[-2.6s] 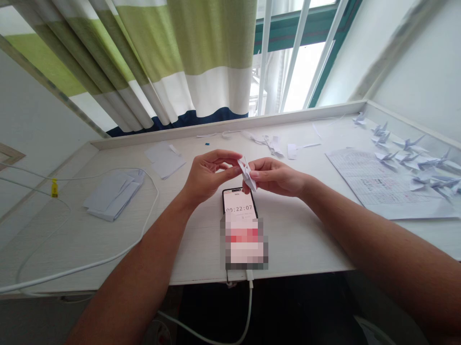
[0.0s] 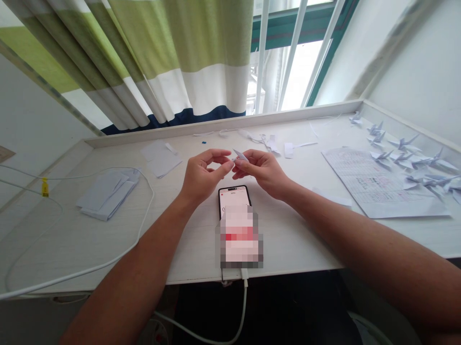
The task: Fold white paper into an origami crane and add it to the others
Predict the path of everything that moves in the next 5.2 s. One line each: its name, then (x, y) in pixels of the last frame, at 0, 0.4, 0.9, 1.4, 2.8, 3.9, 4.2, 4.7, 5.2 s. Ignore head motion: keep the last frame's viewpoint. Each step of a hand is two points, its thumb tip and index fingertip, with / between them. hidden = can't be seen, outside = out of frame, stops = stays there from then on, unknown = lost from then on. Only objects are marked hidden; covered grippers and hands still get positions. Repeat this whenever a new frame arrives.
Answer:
white origami crane: (239, 160) (239, 161) (238, 160) (237, 159) (235, 170) (236, 170) (235, 168) (237, 162) (233, 166)
left hand: (235, 162)/(232, 155) (234, 161)/(232, 165) (237, 163)/(234, 166) (234, 162)/(229, 165) (234, 162)/(230, 167) (235, 162)/(231, 167) (232, 159)/(230, 164) (233, 158)/(230, 162) (229, 156)/(229, 158)

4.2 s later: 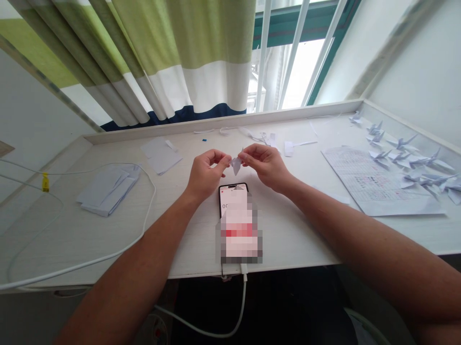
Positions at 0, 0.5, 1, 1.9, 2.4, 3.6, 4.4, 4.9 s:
white origami crane: (236, 165) (238, 159) (234, 163) (276, 147) (426, 165) (453, 215) stops
left hand: (233, 156)/(230, 162) (234, 155)/(230, 159) (229, 153)/(230, 155) (279, 150)/(268, 144) (448, 179)/(396, 157) (433, 220)/(424, 201) (363, 189)/(357, 187) (140, 189)/(142, 182)
right hand: (237, 154)/(242, 159) (239, 151)/(243, 156) (233, 161)/(236, 164) (276, 143)/(275, 150) (450, 169)/(412, 166) (446, 215)/(439, 220) (334, 197)/(325, 198) (186, 185)/(184, 183)

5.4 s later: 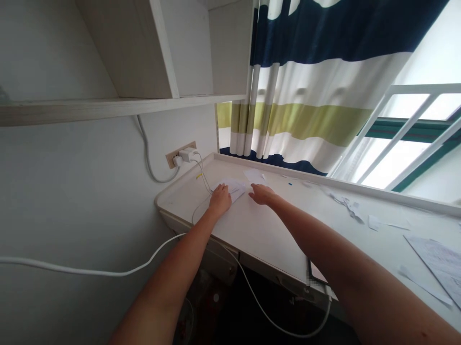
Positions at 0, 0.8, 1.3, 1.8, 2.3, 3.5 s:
white paper square: (236, 190) (231, 192) (271, 188) (336, 202) (335, 200) (326, 207)
left hand: (228, 194)/(229, 188) (224, 192)/(224, 195) (263, 186)/(267, 181) (326, 197)/(325, 197) (328, 202)/(323, 199) (325, 207)/(317, 205)
right hand: (248, 195)/(249, 189) (277, 199)/(275, 190) (296, 217)/(296, 209) (326, 218)/(330, 215) (335, 203)/(345, 195) (340, 206)/(342, 199)

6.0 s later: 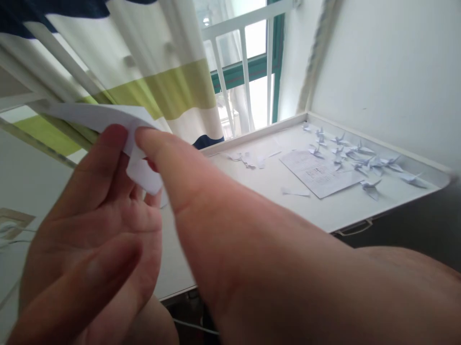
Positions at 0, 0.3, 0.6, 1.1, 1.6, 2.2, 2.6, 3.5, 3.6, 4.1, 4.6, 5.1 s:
white paper square: hidden (213, 144) (226, 167) (228, 175) (231, 175) (229, 176) (228, 175) (229, 176) (228, 175) (229, 176) (225, 171) (227, 172)

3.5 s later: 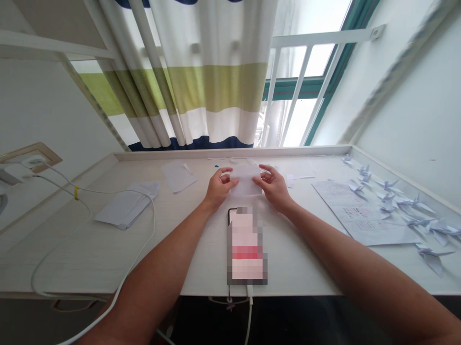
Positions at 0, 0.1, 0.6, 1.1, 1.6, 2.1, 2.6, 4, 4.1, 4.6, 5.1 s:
white paper square: (246, 179) (245, 178) (247, 179) (245, 173) (246, 174) (247, 178) (248, 185) (255, 182) (258, 187) (261, 190) (262, 191)
left hand: (241, 179)/(233, 170) (241, 178)/(230, 167) (241, 176)/(238, 176) (239, 173)/(234, 175) (234, 170)/(235, 176) (235, 176)/(234, 171) (240, 179)/(237, 178) (252, 188)/(250, 193) (253, 192)/(251, 197) stops
right hand: (253, 176)/(258, 166) (253, 176)/(258, 167) (254, 175)/(256, 175) (257, 171)/(257, 174) (259, 174)/(259, 174) (262, 173)/(261, 170) (257, 175)/(261, 178) (254, 177)/(255, 177) (255, 175)/(255, 175) (260, 169)/(261, 173) (261, 169)/(262, 174)

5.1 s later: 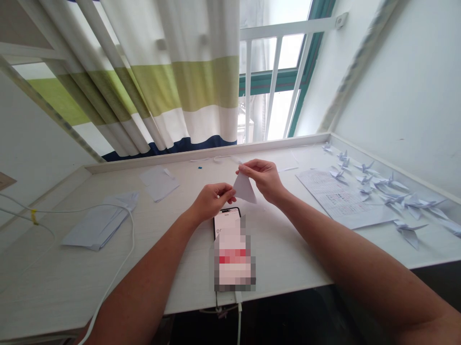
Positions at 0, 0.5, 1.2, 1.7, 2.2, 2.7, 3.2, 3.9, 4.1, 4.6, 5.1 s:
white paper square: (243, 188) (244, 187) (221, 162) (225, 165) (226, 166) (225, 166) (225, 169) (228, 173) (229, 174) (230, 185) (232, 189)
left hand: (238, 191)/(236, 196) (238, 192)/(237, 197) (220, 169)/(220, 174) (226, 174)/(223, 178) (226, 174)/(224, 178) (223, 172)/(225, 177) (227, 175)/(228, 182) (231, 178)/(232, 184) (233, 180)/(233, 185) (229, 189)/(220, 198) (233, 185)/(224, 198)
right hand: (238, 165)/(242, 170) (239, 164)/(241, 169) (237, 168)/(236, 169) (241, 161)/(241, 164) (245, 159)/(242, 162) (245, 158)/(242, 162) (241, 162)/(239, 167) (238, 166)/(237, 169) (237, 169)/(236, 169) (231, 183)/(232, 185) (231, 181)/(233, 183)

